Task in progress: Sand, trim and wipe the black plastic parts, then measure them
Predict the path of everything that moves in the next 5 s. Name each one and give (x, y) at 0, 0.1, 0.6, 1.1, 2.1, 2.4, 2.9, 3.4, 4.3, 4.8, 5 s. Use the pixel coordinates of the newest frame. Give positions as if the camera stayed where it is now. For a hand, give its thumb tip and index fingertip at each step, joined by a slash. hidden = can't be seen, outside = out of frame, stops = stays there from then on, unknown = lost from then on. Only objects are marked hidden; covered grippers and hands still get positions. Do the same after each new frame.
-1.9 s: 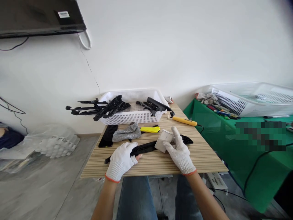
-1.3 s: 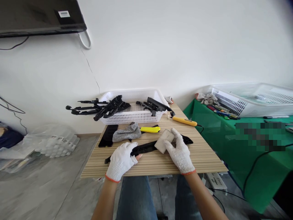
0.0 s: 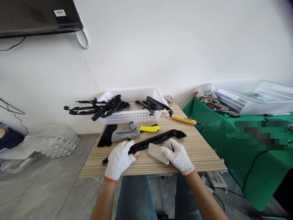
white and grey sanding block: (158, 153) (158, 154) (154, 144) (163, 137) (158, 137) (161, 136) (166, 135) (170, 133) (160, 134) stops
right hand: (160, 147)/(168, 151) (158, 150)/(160, 146) (159, 147)/(155, 142) (166, 141)/(164, 138) (158, 148)/(157, 141) (159, 146)/(159, 142) (168, 138)/(167, 137) (167, 128)/(172, 122) (166, 134)/(167, 137) (163, 134)/(168, 140) (165, 131)/(173, 138)

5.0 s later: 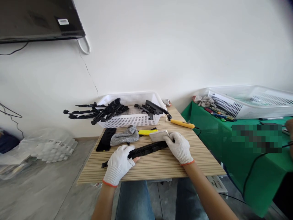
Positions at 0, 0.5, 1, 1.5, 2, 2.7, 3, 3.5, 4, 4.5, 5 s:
white and grey sanding block: (159, 136) (168, 136) (169, 138) (164, 140) (163, 141) (158, 144) (158, 143) (159, 143) (161, 138) (161, 142) (160, 142)
left hand: (136, 157)/(134, 148) (135, 158)/(132, 151) (137, 157)/(130, 153) (135, 154)/(130, 154) (136, 157)/(130, 152) (136, 156)/(131, 152) (135, 156)/(131, 149) stops
right hand: (165, 135)/(172, 142) (178, 130)/(182, 132) (181, 132)/(181, 134) (172, 136)/(173, 136) (168, 137)/(170, 133) (163, 139)/(165, 135) (161, 141)/(165, 131) (164, 140)/(164, 134) (171, 134)/(168, 132) (170, 136)/(166, 134) (168, 136)/(165, 133)

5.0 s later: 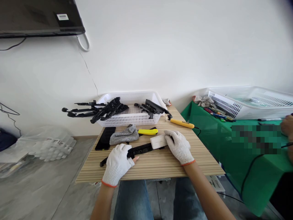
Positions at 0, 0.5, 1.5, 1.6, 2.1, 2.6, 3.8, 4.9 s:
white and grey sanding block: (159, 142) (158, 142) (170, 131) (163, 137) (156, 143) (155, 138) (157, 142) (156, 143)
left hand: (135, 155)/(131, 149) (135, 155)/(131, 148) (131, 154)/(130, 148) (131, 154)/(130, 148) (128, 154)/(130, 146) stops
right hand: (167, 136)/(165, 133) (163, 139)/(165, 133) (172, 134)/(174, 129) (170, 136)/(170, 131) (159, 143)/(160, 138) (158, 141)/(160, 140) (158, 138)/(163, 140) (159, 136)/(161, 140)

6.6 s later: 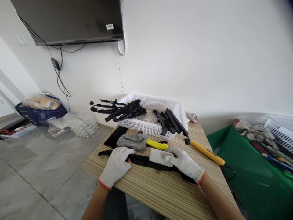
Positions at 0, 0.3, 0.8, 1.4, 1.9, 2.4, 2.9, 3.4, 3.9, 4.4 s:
white and grey sanding block: (161, 158) (161, 162) (162, 155) (158, 156) (158, 156) (159, 153) (159, 155) (160, 153) stops
right hand: (165, 157)/(165, 158) (166, 157)/(165, 158) (169, 152)/(164, 150) (165, 160)/(161, 157) (167, 159)/(162, 149) (165, 157)/(165, 147) (167, 158)/(164, 150) (168, 156)/(164, 149) stops

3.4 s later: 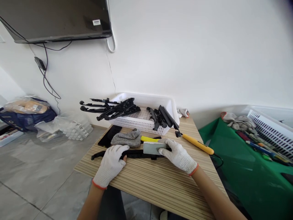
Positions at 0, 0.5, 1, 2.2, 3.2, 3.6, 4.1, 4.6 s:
long curved black plastic part: (139, 153) (138, 154) (139, 154) (140, 154) (149, 158) (160, 160) stops
white and grey sanding block: (154, 149) (154, 148) (155, 147) (157, 142) (156, 147) (121, 154) (128, 152) (132, 152)
left hand: (122, 155)/(128, 148) (122, 155)/(127, 148) (122, 155)/(128, 148) (122, 155)/(128, 148) (119, 160)/(117, 158) (122, 162)/(118, 154) (114, 162)/(114, 159) (116, 162)/(115, 160)
right hand: (161, 150)/(158, 144) (161, 152)/(159, 147) (162, 150)/(160, 145) (161, 148)/(161, 146) (160, 151)/(161, 151) (126, 158)/(126, 154) (132, 152)/(132, 138) (136, 149)/(133, 137)

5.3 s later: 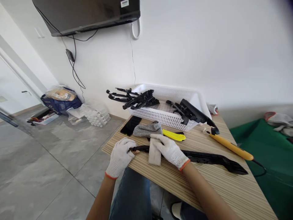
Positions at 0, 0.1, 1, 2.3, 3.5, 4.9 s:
long curved black plastic part: (185, 155) (186, 153) (173, 152) (193, 163) (195, 164) (196, 164)
white and grey sanding block: (155, 152) (158, 145) (157, 139) (152, 147) (158, 154) (158, 148)
left hand: (138, 149)/(136, 148) (137, 148)/(136, 148) (130, 144)/(133, 140) (137, 148)/(142, 144) (138, 152)/(143, 148) (139, 152)/(144, 147)
right hand: (156, 140)/(152, 134) (159, 137)/(156, 131) (166, 136)/(162, 127) (159, 143)/(157, 140) (156, 145)/(153, 142) (157, 147)/(155, 135)

